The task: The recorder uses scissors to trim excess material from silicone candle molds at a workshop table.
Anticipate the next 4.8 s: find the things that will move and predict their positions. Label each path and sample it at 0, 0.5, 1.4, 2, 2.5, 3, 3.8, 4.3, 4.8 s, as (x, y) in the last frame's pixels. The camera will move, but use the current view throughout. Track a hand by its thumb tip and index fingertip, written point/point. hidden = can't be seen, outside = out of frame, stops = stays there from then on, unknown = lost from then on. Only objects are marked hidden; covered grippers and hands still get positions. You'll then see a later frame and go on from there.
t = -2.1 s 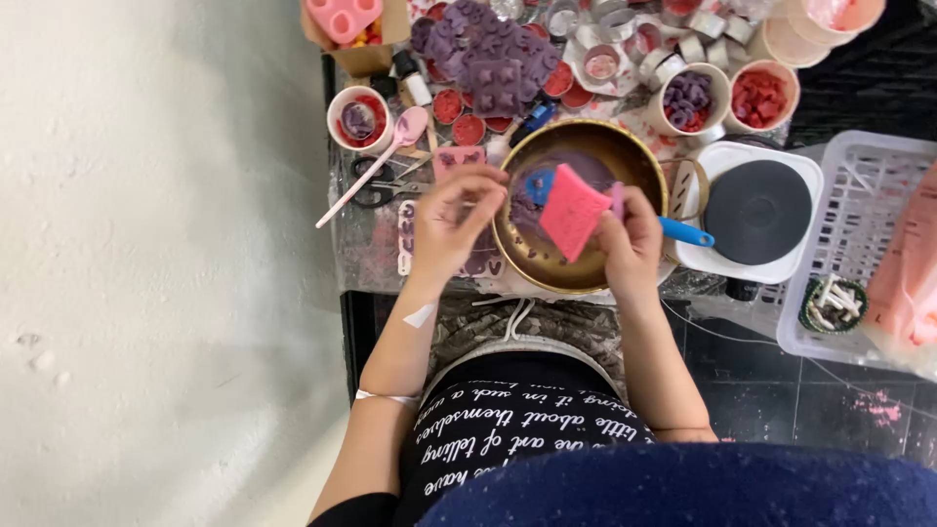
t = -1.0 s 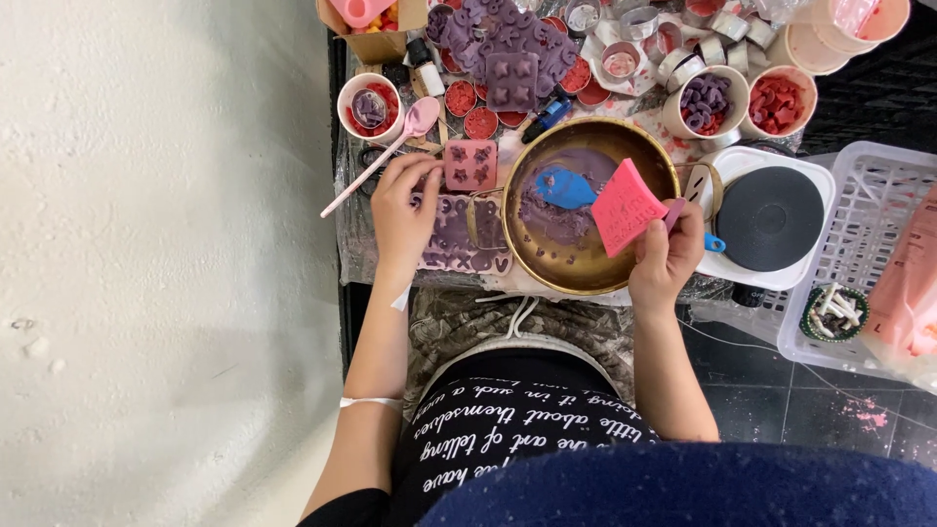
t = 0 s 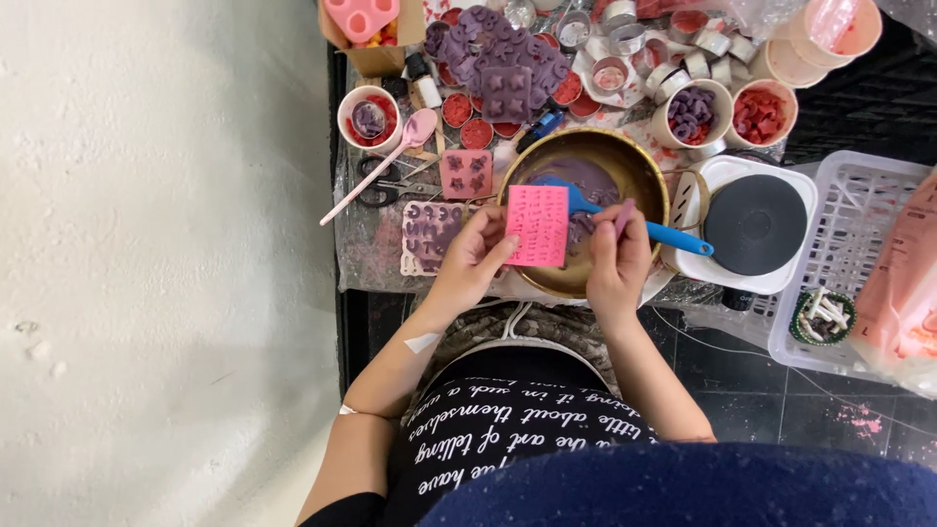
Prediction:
bright pink silicone letter mold: (537, 225) (560, 202) (550, 189) (551, 183) (557, 185) (549, 183) (541, 187) stops
thin pink craft tweezers: (622, 220) (645, 231) (640, 211) (625, 228) (643, 219) (635, 225) stops
left hand: (518, 241)/(519, 224) (551, 215)/(543, 184) (542, 199)/(537, 175) (538, 199)/(533, 169) (545, 211)/(539, 181) (531, 203)/(528, 166) (521, 202)/(521, 168) stops
right hand: (605, 225)/(599, 223) (616, 219)/(640, 215) (621, 203)/(636, 198) (604, 215)/(611, 209) (626, 207)/(625, 203) (621, 211)/(623, 207) (625, 213)/(626, 209) (625, 212)/(625, 211) (618, 215)/(622, 215)

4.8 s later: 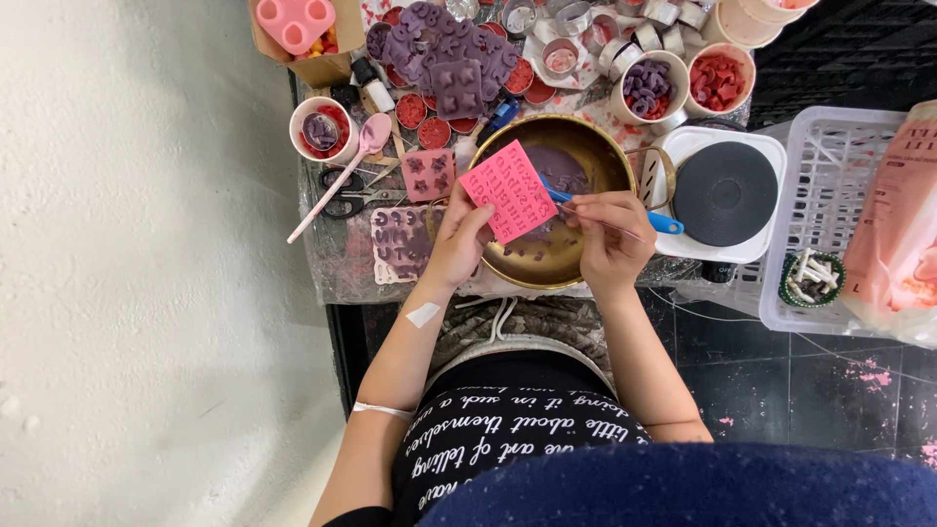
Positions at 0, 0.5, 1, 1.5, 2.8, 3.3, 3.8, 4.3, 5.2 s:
bright pink silicone letter mold: (508, 192) (510, 194) (510, 196) (512, 196) (527, 211) (523, 215) (509, 234) stops
thin pink craft tweezers: (600, 221) (619, 216) (607, 219) (605, 218) (602, 221) (601, 225) (587, 229) (597, 228) (597, 228)
left hand: (486, 206)/(484, 170) (488, 207)/(489, 171) (489, 208)/(490, 175) (491, 210)/(490, 173) (520, 224)/(515, 209) (518, 223)/(504, 192) (520, 237)/(528, 193) (520, 238)/(516, 187) (527, 226)/(524, 185)
right hand: (582, 208)/(585, 208) (606, 204)/(608, 199) (594, 208)/(593, 206) (594, 204)/(592, 204) (585, 206)/(581, 204) (585, 213)/(584, 211) (572, 221)/(574, 219) (589, 223)/(588, 219) (596, 217)/(590, 220)

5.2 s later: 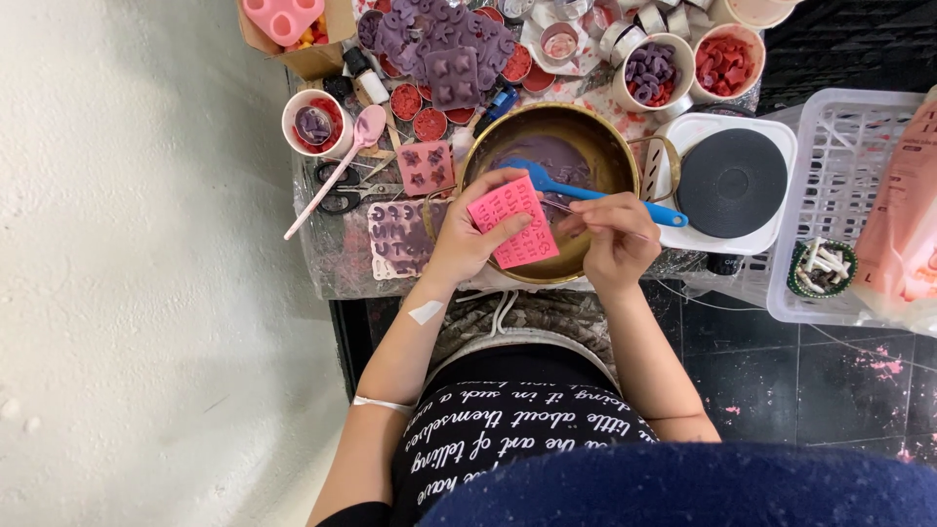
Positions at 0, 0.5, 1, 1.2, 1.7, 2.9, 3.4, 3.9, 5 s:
bright pink silicone letter mold: (514, 222) (513, 223) (514, 223) (514, 224) (516, 223) (517, 214) (517, 208) (513, 197) (514, 185)
thin pink craft tweezers: (597, 221) (593, 225) (594, 225) (593, 223) (611, 214) (615, 229) (621, 216) (589, 199) (602, 217)
left hand: (525, 219)/(522, 177) (529, 222)/(526, 181) (530, 223)/(527, 181) (530, 224)/(528, 186) (531, 224)/(530, 182) (522, 210)/(521, 172) (499, 195)/(515, 166) (482, 187)/(498, 168) (485, 190)/(487, 179)
right hand: (596, 209)/(590, 212) (584, 211)/(577, 216) (580, 210)/(577, 215) (580, 209)/(576, 212) (605, 205)/(601, 203) (618, 221)/(604, 213) (620, 205)/(611, 200) (570, 186)/(566, 180) (570, 196)/(575, 193)

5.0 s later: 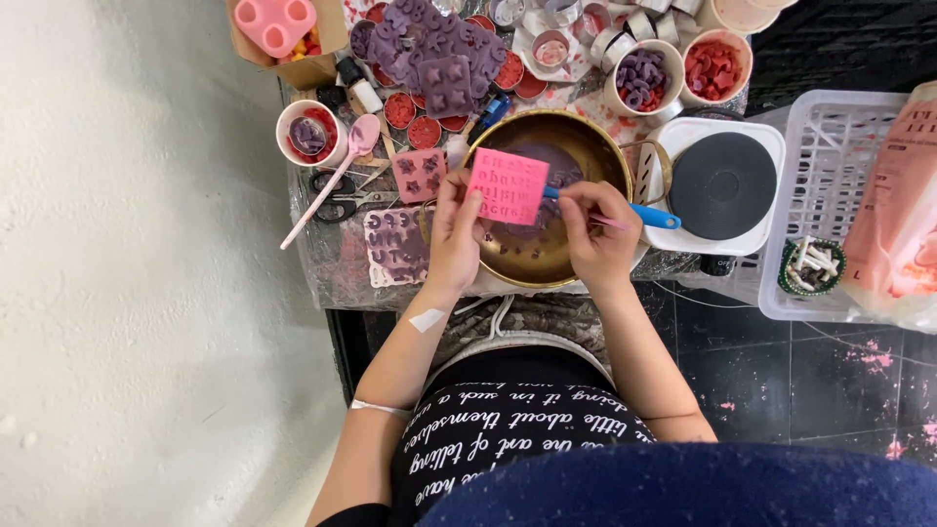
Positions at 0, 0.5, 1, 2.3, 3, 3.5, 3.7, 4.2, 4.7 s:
bright pink silicone letter mold: (508, 187) (520, 209) (524, 211) (506, 186) (504, 198) (505, 186) (509, 188) (507, 179) (507, 191)
thin pink craft tweezers: (596, 218) (581, 231) (609, 222) (579, 224) (566, 238) (581, 231) (579, 232) stops
left hand: (479, 194)/(481, 182) (492, 211)/(492, 197) (497, 209)/(494, 196) (494, 211)/(483, 199) (503, 221)/(490, 194) (510, 232)/(503, 203) (511, 230)/(504, 202) (489, 210)/(485, 179) (488, 214)/(477, 177)
right hand: (563, 197)/(568, 195) (535, 215)/(542, 193) (566, 203)/(575, 202) (543, 213)/(549, 207) (522, 235)/(530, 212) (532, 228)/(533, 215) (540, 221)/(540, 214) stops

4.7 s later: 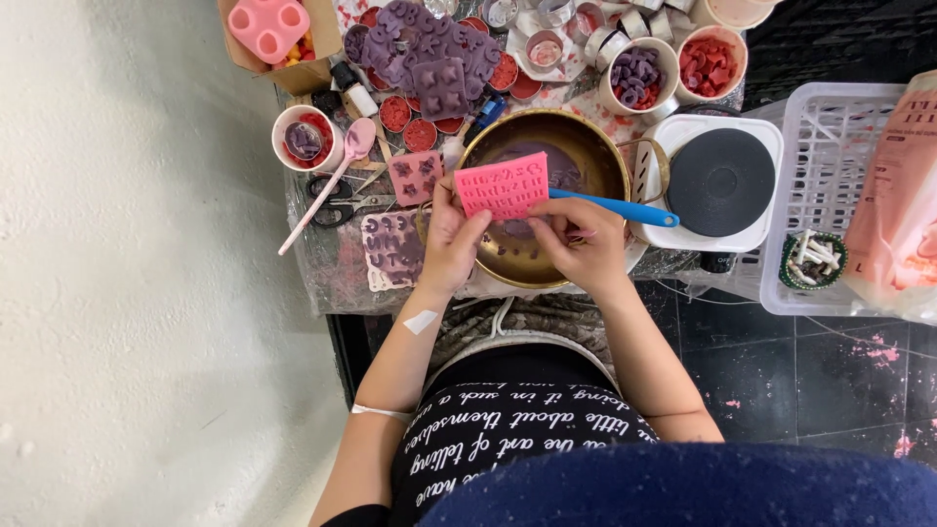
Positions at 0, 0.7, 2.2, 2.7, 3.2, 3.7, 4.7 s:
bright pink silicone letter mold: (502, 187) (515, 210) (521, 208) (494, 179) (516, 203) (516, 219) (517, 210)
left hand: (484, 210)/(473, 174) (517, 228)/(519, 207) (517, 223)/(519, 212) (487, 205)/(483, 178) (511, 221)/(508, 213) (518, 232)/(519, 214) (509, 228)/(509, 206)
right hand: (535, 220)/(534, 208) (536, 220)/(540, 202) (540, 215)/(546, 207) (530, 219)/(547, 226) (529, 224)/(540, 194) (539, 230)/(547, 224) (540, 215)/(545, 196)

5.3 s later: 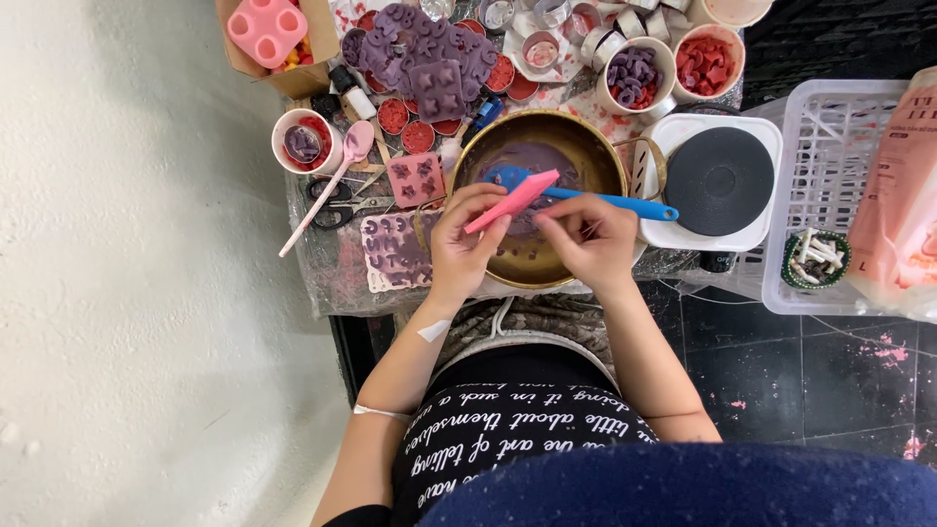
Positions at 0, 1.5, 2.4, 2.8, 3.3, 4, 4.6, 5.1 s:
bright pink silicone letter mold: (512, 201) (488, 208) (316, 273) (308, 274) (325, 175) (337, 166) stops
thin pink craft tweezers: (586, 230) (591, 242) (502, 222) (513, 223) (517, 213) (533, 202) (531, 205) (548, 191)
pale alphabet mold with purple wax: (413, 250) (413, 250) (413, 250) (413, 250) (413, 250) (413, 250) (410, 249) (334, 250)
left hand: (507, 220)/(504, 201) (482, 224)/(481, 207) (293, 255)/(304, 254) (295, 256)/(288, 252) (318, 202)/(310, 195) (386, 259)/(346, 219) (373, 243)/(361, 221) (313, 262)/(294, 243)
right hand: (542, 217)/(550, 215) (541, 235)/(551, 232) (483, 221)/(483, 213) (489, 222)/(497, 215) (502, 210)/(499, 205) (526, 200)/(524, 202) (524, 203)/(520, 207) (551, 190)/(540, 200)

